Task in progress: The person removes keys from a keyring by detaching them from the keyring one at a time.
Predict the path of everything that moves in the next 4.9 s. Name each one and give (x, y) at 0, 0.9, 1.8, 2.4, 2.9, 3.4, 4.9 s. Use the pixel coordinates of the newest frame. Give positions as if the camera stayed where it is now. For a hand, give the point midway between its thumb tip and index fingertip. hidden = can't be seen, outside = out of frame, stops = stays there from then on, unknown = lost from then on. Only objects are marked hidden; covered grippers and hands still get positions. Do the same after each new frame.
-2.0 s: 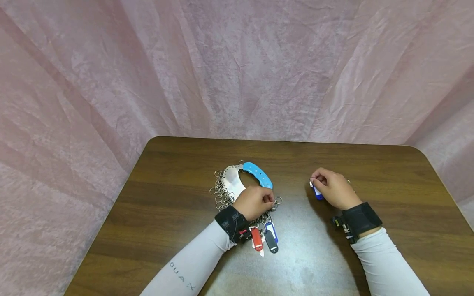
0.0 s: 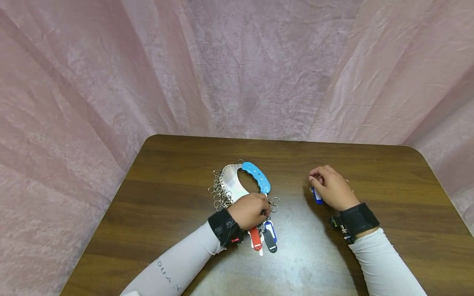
key with blue tag: (270, 230) (270, 230) (270, 230) (273, 233) (271, 228) (269, 221) (272, 217)
left hand: (263, 217) (265, 211) (259, 202) (260, 198) (261, 208) (264, 210) (265, 210)
right hand: (307, 176) (287, 191) (265, 220) (269, 221) (269, 217) (269, 211) (272, 204)

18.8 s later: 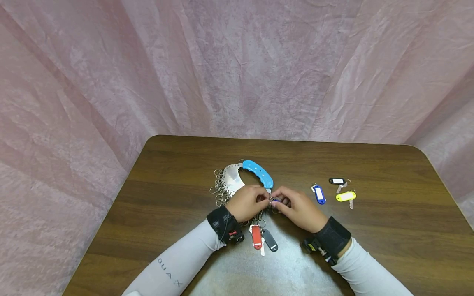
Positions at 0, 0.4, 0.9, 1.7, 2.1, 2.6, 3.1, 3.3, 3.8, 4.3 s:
right hand: (268, 202) (268, 204) (268, 203) (270, 203) (269, 204) (269, 203) (269, 204) (269, 203) (270, 201) (276, 195)

